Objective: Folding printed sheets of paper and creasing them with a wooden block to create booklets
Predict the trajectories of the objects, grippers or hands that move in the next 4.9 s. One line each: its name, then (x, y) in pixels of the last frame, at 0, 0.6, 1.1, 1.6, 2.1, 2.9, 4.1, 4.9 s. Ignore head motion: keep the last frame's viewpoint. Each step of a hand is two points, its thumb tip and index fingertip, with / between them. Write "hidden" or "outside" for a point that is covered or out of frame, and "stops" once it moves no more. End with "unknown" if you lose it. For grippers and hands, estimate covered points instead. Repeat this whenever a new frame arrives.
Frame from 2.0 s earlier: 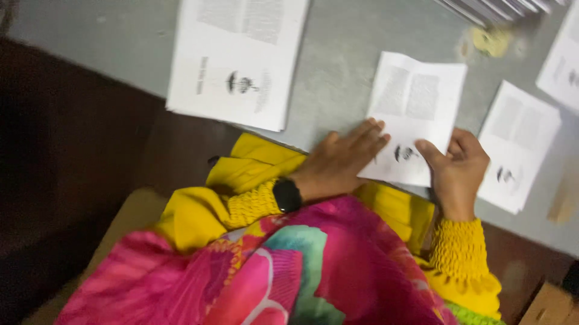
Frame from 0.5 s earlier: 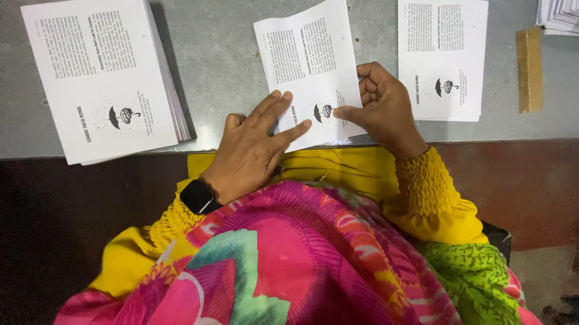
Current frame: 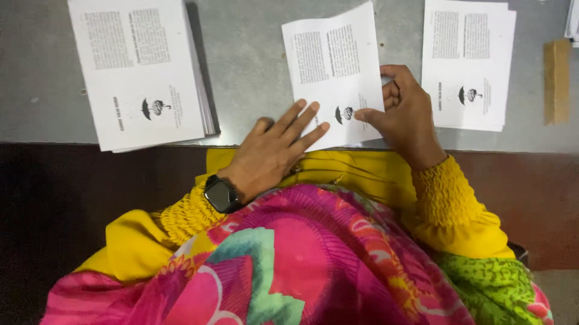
folded printed sheet with umbrella picture: (334, 79) (322, 72) (319, 70) (318, 63) (331, 64) (337, 84) (316, 67) (330, 65)
wooden block: (556, 81) (556, 81) (556, 81) (556, 81) (556, 81) (550, 59) outside (327, 130)
left hand: (303, 151)/(327, 126) (307, 149)/(318, 130) (316, 148)/(313, 130) (317, 146)/(318, 107) (273, 64)/(285, 41) (319, 110)/(295, 61) (311, 144)/(314, 141) (303, 74)/(292, 39)
right hand: (360, 115)/(380, 72) (323, 121)/(294, 110) (303, 69)/(277, 47) (319, 75)/(273, 52) (324, 77)/(287, 71) (520, 59)/(538, 48) outside (334, 140)/(302, 141)

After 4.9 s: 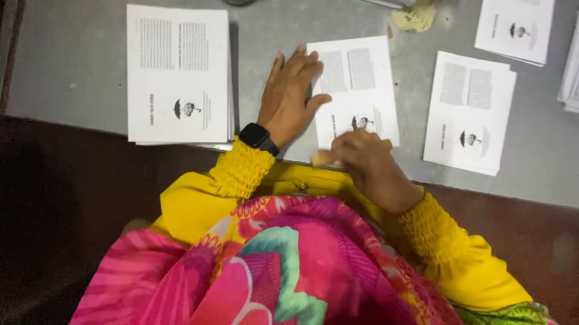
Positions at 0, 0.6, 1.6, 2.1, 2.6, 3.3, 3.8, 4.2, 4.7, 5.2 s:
folded printed sheet with umbrella picture: (354, 93) (354, 97) (486, 109) (478, 103) stops
folded printed sheet with umbrella picture: hidden hidden (177, 84) (174, 83) (306, 114) (353, 96) (350, 93) stops
wooden block: (351, 153) (405, 152) (507, 187) (521, 164) (535, 141) stops
left hand: (327, 97)/(322, 66) (334, 157)/(323, 67) (239, 157)/(234, 116) (205, 140)/(203, 138) (293, 149)/(288, 147) (328, 151)/(335, 137) (342, 159)/(342, 121) (340, 162)/(339, 116) stops
right hand: (348, 161)/(319, 157) (390, 153)/(402, 138) (504, 165)/(512, 158) unknown

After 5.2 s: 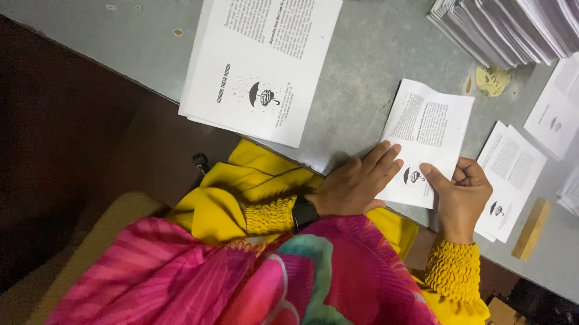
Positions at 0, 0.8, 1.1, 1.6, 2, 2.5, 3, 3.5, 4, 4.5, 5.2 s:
folded printed sheet with umbrella picture: (423, 144) (422, 142) (422, 143) (426, 149) (437, 151) (439, 153) (441, 156) (438, 156) (427, 152) stops
left hand: (382, 200)/(398, 159) (380, 200)/(395, 158) (380, 201)/(394, 156) (383, 203)/(396, 157) (388, 193)/(404, 162) (380, 192)/(399, 174) (370, 201)/(391, 201) (367, 201)/(385, 199) (376, 200)/(385, 190) (376, 206)/(377, 195) (388, 192)/(390, 189)
right hand: (424, 165)/(442, 162) (423, 165)/(440, 164) (423, 165)/(441, 164) (417, 171)/(447, 161) (423, 177)/(448, 162) (422, 177)/(442, 167) (422, 177)/(443, 167) (422, 178)/(443, 166) (419, 176)/(465, 149) (382, 171)/(382, 143) (422, 133)/(402, 91)

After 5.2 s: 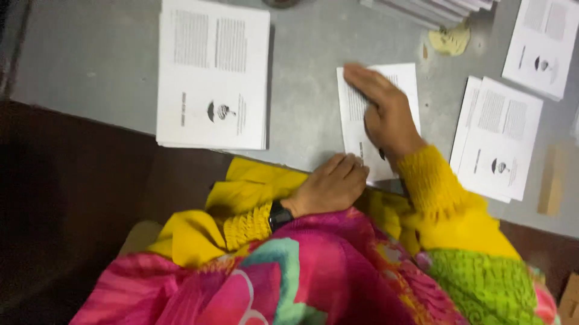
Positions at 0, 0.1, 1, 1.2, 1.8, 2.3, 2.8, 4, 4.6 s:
folded printed sheet with umbrella picture: (381, 123) (386, 117) (394, 98) (393, 100) (401, 118) (403, 124) (401, 124) (392, 119) (398, 118)
wooden block: (552, 180) (552, 180) (552, 180) (552, 180) (552, 180) (565, 180) (495, 153) (380, 114) (424, 187)
left hand: (361, 172)/(364, 169) (360, 170)/(364, 169) (341, 96)/(358, 66) (363, 126)/(360, 69) (367, 157)/(374, 104) (368, 176)/(378, 108) (353, 191)/(369, 183) (344, 97)/(367, 84) (371, 133)/(374, 80)
right hand: (379, 109)/(344, 75) (381, 123)/(348, 94) (377, 137)/(357, 138) (371, 167)/(356, 161) (468, 187)/(468, 177) (571, 186)/outside (484, 164)/(504, 150) (374, 116)/(365, 103) (435, 204)/(421, 193)

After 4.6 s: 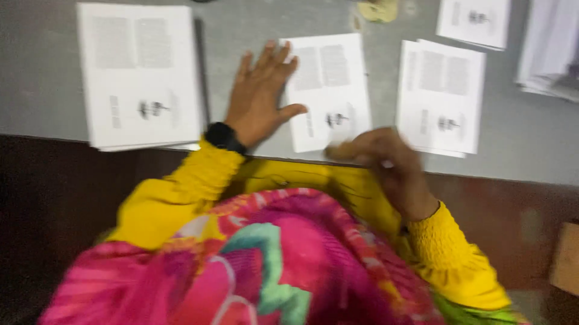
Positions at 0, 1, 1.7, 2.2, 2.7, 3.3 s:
folded printed sheet with umbrella picture: (327, 92) (331, 120) (334, 102) (330, 92) stops
wooden block: (355, 153) (506, 130) stops
left hand: (306, 112)/(296, 61) (305, 174)/(310, 161) (303, 154)/(300, 144) (318, 153)/(321, 130) (320, 150)/(312, 115) (322, 150)/(314, 111)
right hand: (360, 166)/(350, 158) (355, 172)/(353, 187) (346, 108)/(360, 94) (329, 105)/(345, 86) stops

